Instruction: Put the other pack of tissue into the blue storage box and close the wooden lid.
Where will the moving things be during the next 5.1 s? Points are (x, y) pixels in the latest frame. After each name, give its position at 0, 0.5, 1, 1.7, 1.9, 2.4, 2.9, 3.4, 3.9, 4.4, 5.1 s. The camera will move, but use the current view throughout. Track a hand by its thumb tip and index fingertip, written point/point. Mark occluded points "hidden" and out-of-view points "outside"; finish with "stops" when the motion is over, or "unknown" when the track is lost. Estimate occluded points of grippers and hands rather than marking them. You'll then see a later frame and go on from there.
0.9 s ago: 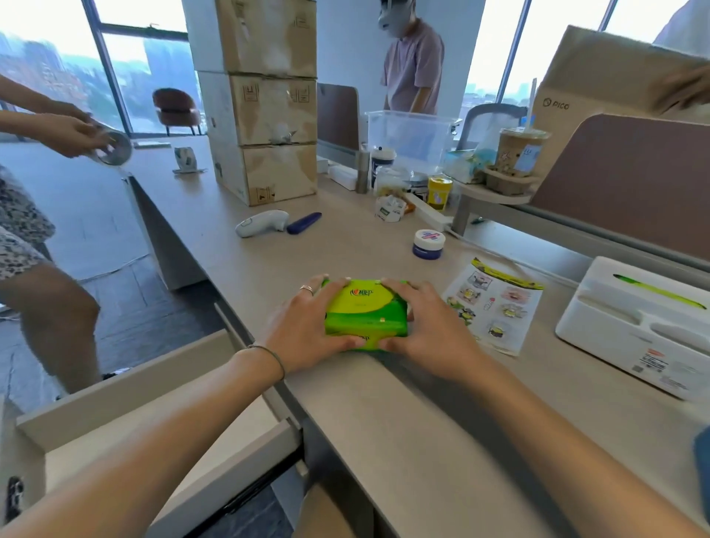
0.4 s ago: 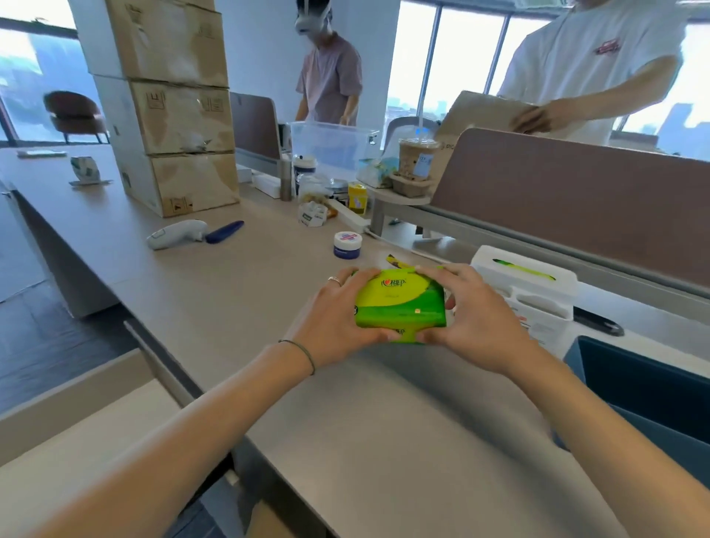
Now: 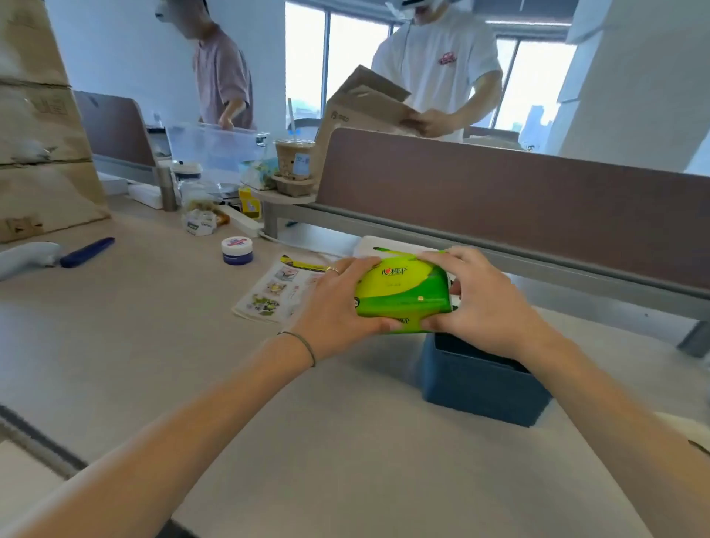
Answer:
green and yellow tissue pack: (403, 293) (506, 311) (486, 334) (485, 344) stops
wooden lid with oval slot: (690, 433) (690, 433) (690, 433) (690, 433) (690, 433) (690, 433) (703, 450) outside (586, 344) (500, 332) (498, 333)
left hand: (400, 327)/(380, 261) (500, 338)/(479, 274) (477, 349)/(464, 303) (503, 338)/(490, 313) (577, 358)/(566, 326) (690, 481)/(661, 399) (699, 498)/(660, 411) (699, 444)/(678, 370) (551, 372)/(531, 313) (475, 357)/(475, 298) (469, 355)/(472, 295)
right hand: (418, 324)/(417, 251) (524, 343)/(523, 270) (508, 358)/(500, 305) (538, 345)/(528, 318) (606, 352)/(595, 323) outside/(706, 397) outside outside/(709, 373) (604, 396)/(594, 310) (525, 372)/(511, 297) (525, 374)/(510, 303)

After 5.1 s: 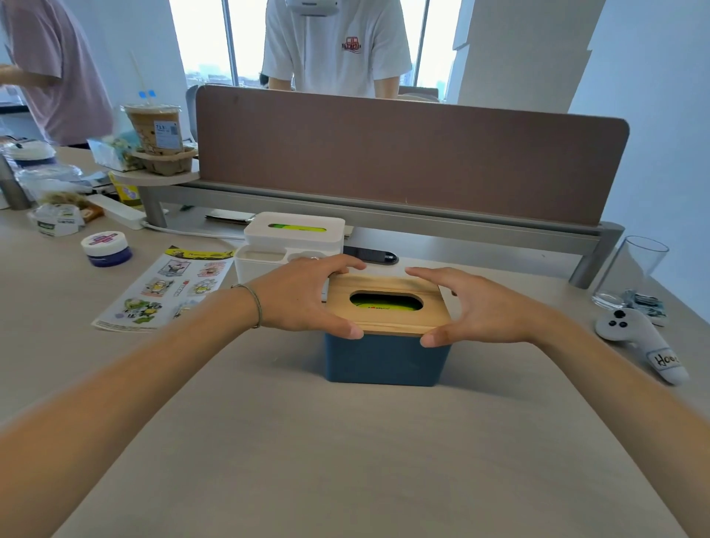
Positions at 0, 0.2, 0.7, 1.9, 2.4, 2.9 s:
green and yellow tissue pack: (386, 305) (386, 305) (386, 305) (386, 305) (413, 282) (414, 243)
wooden lid with oval slot: (387, 304) (388, 304) (389, 304) (394, 303) (406, 282) (409, 249)
blue storage box: (386, 351) (386, 351) (386, 351) (386, 351) (414, 322) (413, 270)
left hand: (361, 333)/(365, 265) (362, 333)/(366, 266) (367, 332)/(363, 269) (372, 289)/(364, 253) (360, 284)/(376, 266) (372, 244)/(384, 232)
right hand: (420, 341)/(406, 267) (418, 342)/(404, 268) (420, 341)/(403, 273) (413, 338)/(408, 282) (443, 305)/(442, 276) (434, 257)/(439, 241)

